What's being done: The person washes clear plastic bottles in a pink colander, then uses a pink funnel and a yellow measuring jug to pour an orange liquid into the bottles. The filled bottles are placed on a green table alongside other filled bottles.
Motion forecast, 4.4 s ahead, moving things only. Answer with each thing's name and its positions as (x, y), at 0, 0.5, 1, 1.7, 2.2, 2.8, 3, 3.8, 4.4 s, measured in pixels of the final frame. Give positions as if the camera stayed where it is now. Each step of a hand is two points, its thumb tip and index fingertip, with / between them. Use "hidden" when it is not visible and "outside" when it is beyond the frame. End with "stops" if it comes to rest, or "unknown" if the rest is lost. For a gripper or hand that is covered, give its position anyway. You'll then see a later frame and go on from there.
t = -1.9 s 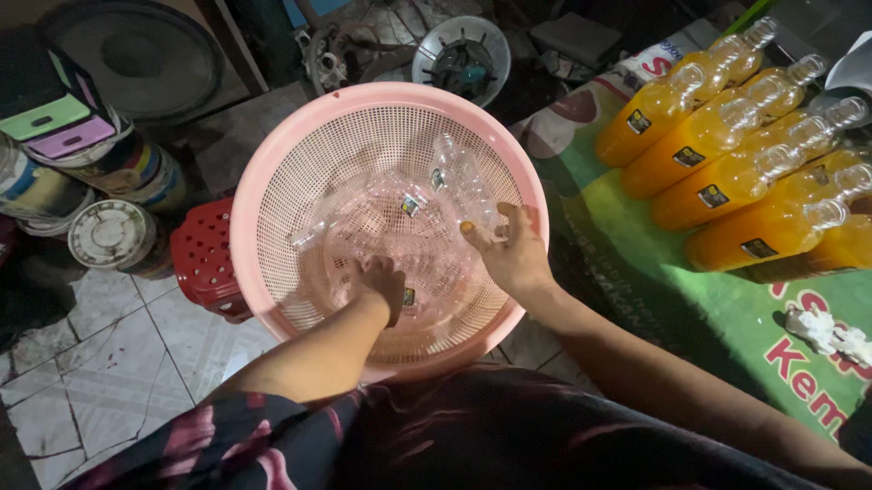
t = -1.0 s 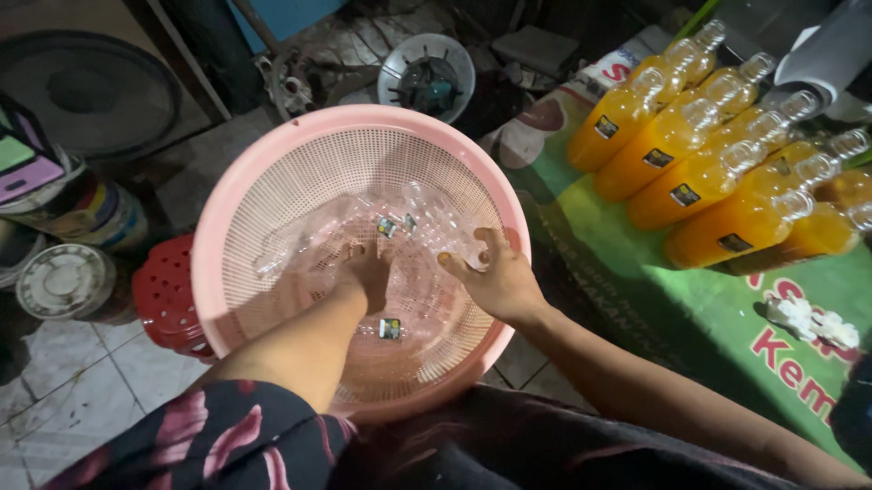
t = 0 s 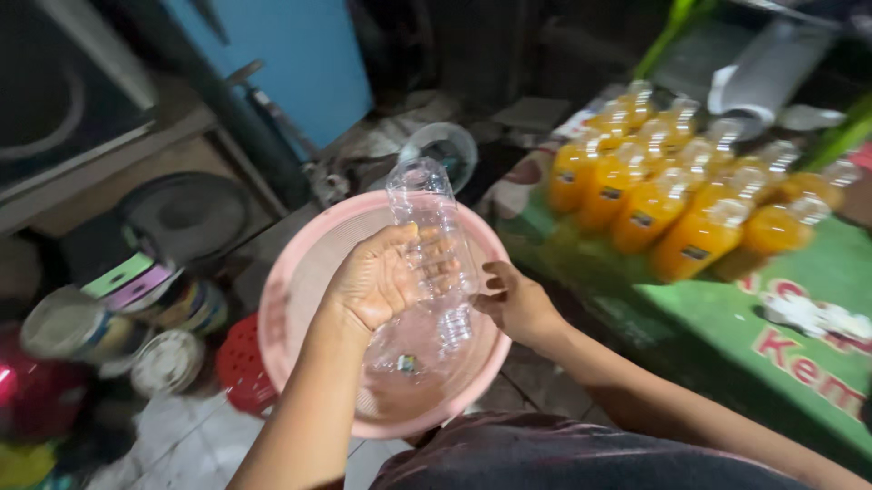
clear plastic bottle: (429, 245) (665, 251) (592, 262) (445, 297) (432, 267) stops
left hand: (407, 231)/(437, 235) (577, 214)/(602, 223) (480, 238)/(494, 266) (418, 383)/(418, 348) (418, 386)/(422, 356) (421, 390)/(426, 352) (422, 386)/(426, 357) (474, 366)/(461, 335) (528, 355)/(532, 314)
right hand: (474, 303)/(489, 269) (623, 335)/(689, 245) (554, 302)/(589, 239) (467, 278)/(474, 296) (453, 304)/(462, 314) (462, 325)/(472, 300) (460, 310)/(488, 306) (480, 354)/(475, 341) (577, 350)/(565, 336)

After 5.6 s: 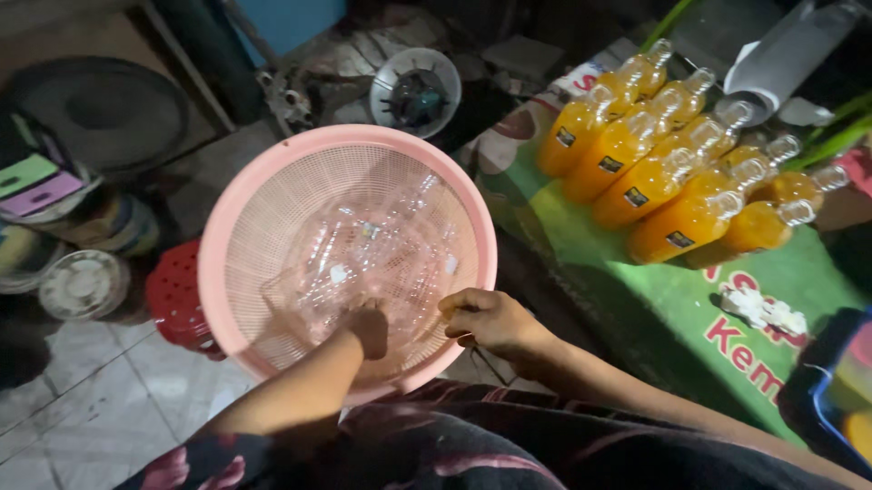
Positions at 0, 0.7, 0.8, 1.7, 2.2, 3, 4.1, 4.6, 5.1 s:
clear plastic bottle with label: (334, 324) (341, 331) (341, 331) (364, 307) (282, 258) (336, 213) (336, 264) (333, 264) hidden
left hand: (380, 338)/(380, 302) (380, 339)/(382, 316) (379, 340)/(381, 319) (368, 327)/(363, 279) (290, 258)/(261, 218) (325, 202)/(332, 203) (353, 281)/(301, 274) (350, 280)/(287, 278) (327, 256)/(308, 254)
right hand: (449, 318)/(440, 313) (453, 316)/(447, 308) (448, 314)/(447, 305) (454, 283)/(460, 262) (438, 193)/(449, 169) (405, 248)/(395, 239) (442, 250)/(460, 233) (442, 253)/(455, 221) (430, 294)/(437, 258)

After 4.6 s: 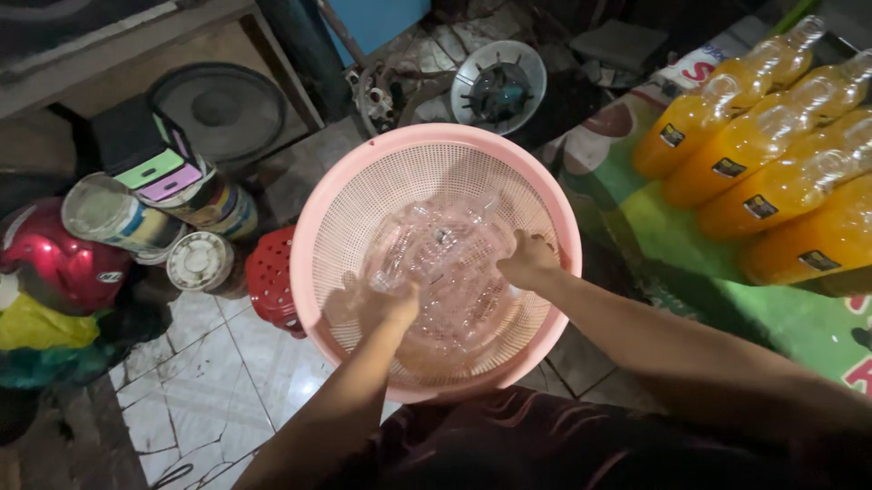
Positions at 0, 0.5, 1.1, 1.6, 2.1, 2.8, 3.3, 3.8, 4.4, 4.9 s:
clear plastic bottle with label: hidden hidden hidden hidden hidden (425, 239) (424, 244) (425, 229) (503, 182) (728, 209)
clear plastic bottle: hidden (394, 255) (384, 253) (385, 218) (446, 243) hidden hidden hidden hidden hidden
left hand: (411, 288)/(353, 283) (391, 262)/(374, 260) (391, 272)/(372, 263) (372, 204)/(382, 210) (432, 259)/(433, 237) (427, 195)/(419, 201) (420, 209)/(411, 213) (421, 181)/(408, 182) (451, 75)/(436, 102) (749, 122)/(675, 73)
right hand: (504, 265)/(519, 232) (490, 307)/(499, 271) (478, 315)/(483, 288) (479, 302)/(486, 281) (497, 274)/(496, 262) (521, 284)/(524, 274) (506, 275)/(506, 268) (501, 272)/(500, 265) (581, 240)/(572, 193) (838, 324)/(724, 254)

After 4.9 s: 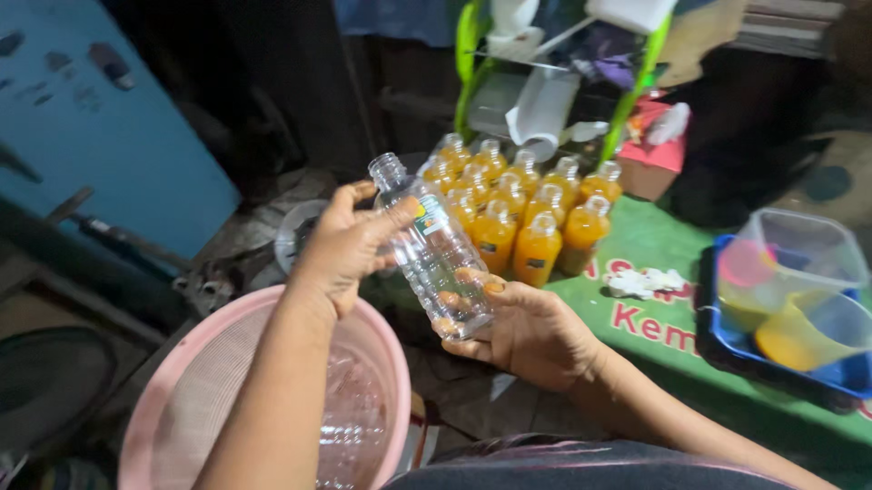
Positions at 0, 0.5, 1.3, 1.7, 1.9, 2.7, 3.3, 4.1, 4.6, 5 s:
clear plastic bottle with label: (433, 252) (611, 239) (790, 246) (807, 185) (783, 186) (765, 258) (752, 292) (782, 281) (794, 293) (791, 289)
pink funnel: (745, 263) (745, 263) (745, 263) (745, 263) (745, 263) (745, 263) (745, 263) (741, 300) (772, 297) (740, 310)
left hand: (411, 206)/(379, 188) (625, 257)/(595, 205) (812, 289)/(733, 211) (808, 215)/(771, 168) (805, 185)/(776, 164) (792, 276)/(769, 216) (768, 320)/(757, 260) (802, 301)/(783, 243) (809, 311)/(799, 257) (808, 310)/(796, 258)
right hand: (495, 288)/(447, 277) (665, 316)/(623, 268) (856, 313)/(766, 280) (858, 234)/(775, 224) (794, 248)/(769, 220) outside (866, 295)/(856, 287) (752, 304)/(754, 314) (786, 290)/(791, 277) (738, 316)/(736, 307)

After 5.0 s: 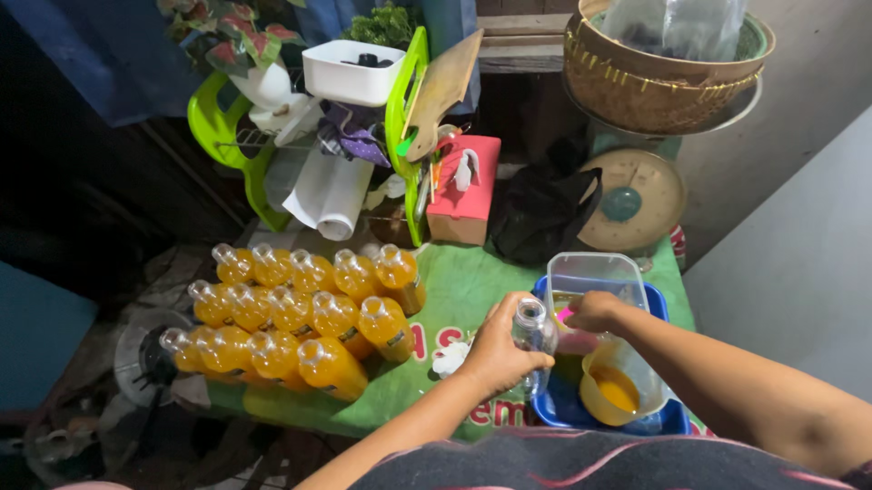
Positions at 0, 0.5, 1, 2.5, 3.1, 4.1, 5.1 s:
clear plastic bottle with label: (533, 340) (534, 336) (563, 331) (564, 352) (584, 356) (605, 354) (605, 351)
pink funnel: (570, 316) (569, 289) (599, 265) (583, 302) (608, 294) (639, 289) (636, 286)
yellow measuring jug: (620, 382) (620, 382) (620, 382) (645, 376) (770, 292) (800, 289) (833, 308)
left hand: (549, 362)/(534, 303) (554, 326)/(541, 298) (584, 342)/(575, 302) (594, 349)/(580, 316) (616, 344)/(604, 307) (641, 339)/(628, 310) (637, 337)/(626, 309)
right hand: (568, 324)/(571, 310) (568, 312)/(597, 302) (618, 265)/(626, 297) (677, 400)/(688, 377) (841, 295)/(851, 301) outside (835, 292)/(856, 235)

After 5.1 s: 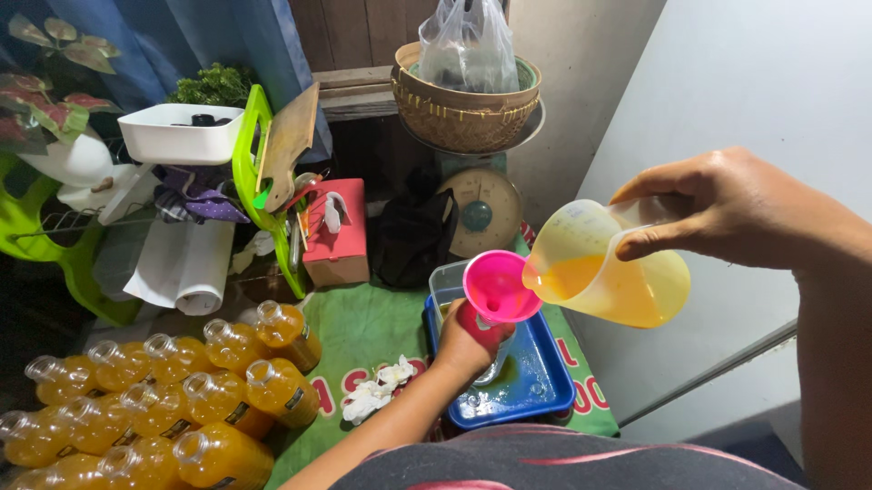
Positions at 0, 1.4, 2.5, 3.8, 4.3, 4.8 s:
right hand: (611, 254)/(616, 212) (601, 257)/(606, 212) (594, 260)/(598, 211) (620, 247)/(602, 211) (631, 246)/(619, 220) (626, 252)/(621, 219)

